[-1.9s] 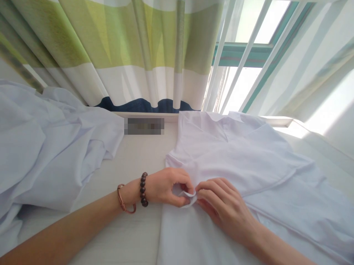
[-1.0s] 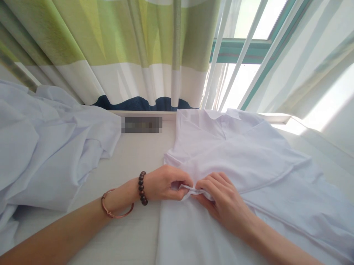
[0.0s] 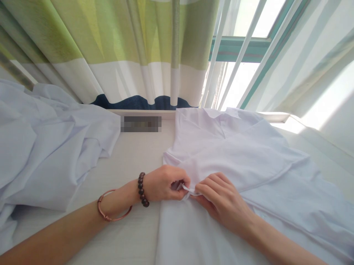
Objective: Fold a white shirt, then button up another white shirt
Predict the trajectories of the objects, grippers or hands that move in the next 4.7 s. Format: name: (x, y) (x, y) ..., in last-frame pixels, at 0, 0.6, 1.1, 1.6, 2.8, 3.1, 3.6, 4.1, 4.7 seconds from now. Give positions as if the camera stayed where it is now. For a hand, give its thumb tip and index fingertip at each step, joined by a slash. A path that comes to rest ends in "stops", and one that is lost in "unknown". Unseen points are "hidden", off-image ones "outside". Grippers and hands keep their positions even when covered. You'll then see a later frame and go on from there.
white collared shirt: (236, 180) (243, 180) (252, 192) (248, 189) (246, 187) (240, 187) (238, 186) (238, 186) (233, 189)
left hand: (184, 191)/(188, 190) (186, 185)/(190, 189) (184, 180)/(197, 187) (187, 180)/(190, 182) (184, 177)/(182, 182) (170, 160)/(170, 157) (183, 180)/(172, 181) (182, 181)/(172, 181) (181, 170)/(188, 154)
right hand: (197, 194)/(197, 198) (198, 192)/(200, 194) (198, 188)/(203, 192) (201, 188)/(205, 192) (199, 218)/(208, 209) (205, 223)/(211, 218) (199, 222)/(200, 219) (195, 228)/(194, 218) (244, 153)/(244, 142)

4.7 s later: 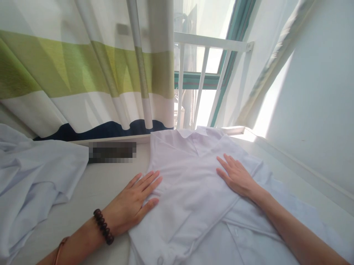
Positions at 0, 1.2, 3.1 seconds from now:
white collared shirt: (210, 210) (216, 211) (207, 197)
left hand: (157, 201)/(164, 181) (188, 162)/(189, 157) (228, 141)/(227, 138)
right hand: (216, 170)/(216, 158) (238, 147)/(233, 146) (268, 169)/(256, 165)

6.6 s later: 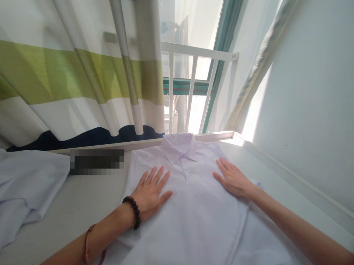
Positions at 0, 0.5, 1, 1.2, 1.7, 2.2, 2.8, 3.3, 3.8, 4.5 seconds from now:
white collared shirt: (196, 221) (196, 221) (188, 204) (186, 201) (184, 192) (183, 192) (178, 180) (175, 171) (192, 217) (195, 231)
left hand: (170, 188)/(168, 170) (155, 166)/(146, 155) (142, 157)/(142, 148) (138, 154)/(140, 149) (142, 147)/(142, 143) (161, 142)/(160, 140) (156, 133)/(155, 131) (146, 130)/(141, 130) (128, 197)/(138, 190) (133, 196)/(149, 188)
right hand: (213, 172)/(217, 161) (205, 155)/(211, 148) (214, 148)/(214, 144) (212, 147)/(212, 146) (216, 140)/(215, 140) (195, 140)/(193, 136) (192, 133)/(190, 131) (200, 128)/(203, 127) (230, 183)/(220, 172) (225, 183)/(211, 177)

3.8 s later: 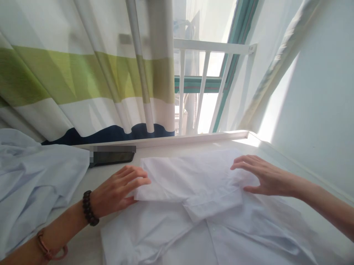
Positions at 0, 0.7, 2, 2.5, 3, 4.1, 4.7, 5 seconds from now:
white collared shirt: (205, 217) (208, 229) (192, 188) (193, 193) (188, 179) (194, 192) stops
left hand: (140, 191)/(149, 186) (145, 190)/(161, 184) (172, 165)/(170, 153) (157, 151)/(156, 146) (153, 134)/(152, 128) (170, 168)/(178, 159) (177, 164)/(182, 164) (189, 176)/(196, 171)
right hand: (245, 185)/(233, 173) (239, 185)/(224, 178) (212, 155)/(210, 147) (218, 143)/(216, 136) (218, 129)/(220, 124) (216, 163)/(209, 155) (213, 168)/(209, 165) (226, 166)/(223, 163)

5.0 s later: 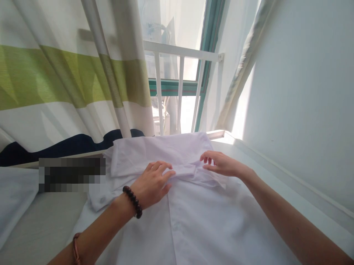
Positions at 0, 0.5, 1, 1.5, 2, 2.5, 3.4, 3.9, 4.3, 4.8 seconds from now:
left hand: (170, 185)/(176, 177) (200, 181)/(200, 183) (199, 181)/(203, 182) (203, 186)/(206, 185) (220, 187)/(220, 188) (253, 223)/(254, 212) (270, 253)/(266, 215) (272, 253)/(271, 221) (256, 259)/(255, 225) outside/(258, 223)
right hand: (205, 168)/(202, 166) (226, 186)/(221, 184) (233, 182)/(225, 179) (234, 176)/(229, 177) (230, 171)/(224, 172) (227, 155)/(225, 158) (214, 151)/(214, 149) (215, 153)/(215, 150) unknown

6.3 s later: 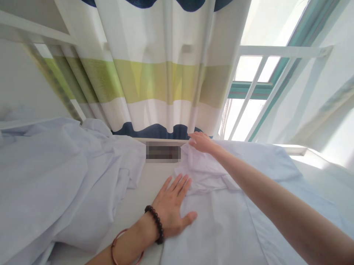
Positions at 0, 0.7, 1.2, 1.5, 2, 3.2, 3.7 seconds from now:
white collared shirt: (246, 202) (247, 201) (247, 201) (248, 204) (250, 205) (258, 211) (260, 210)
right hand: (190, 142)/(187, 137) (185, 147)/(183, 137) (186, 156)/(183, 150) (186, 156)/(182, 148) (184, 156)/(183, 150) (197, 159)/(194, 155) (198, 161)/(196, 156)

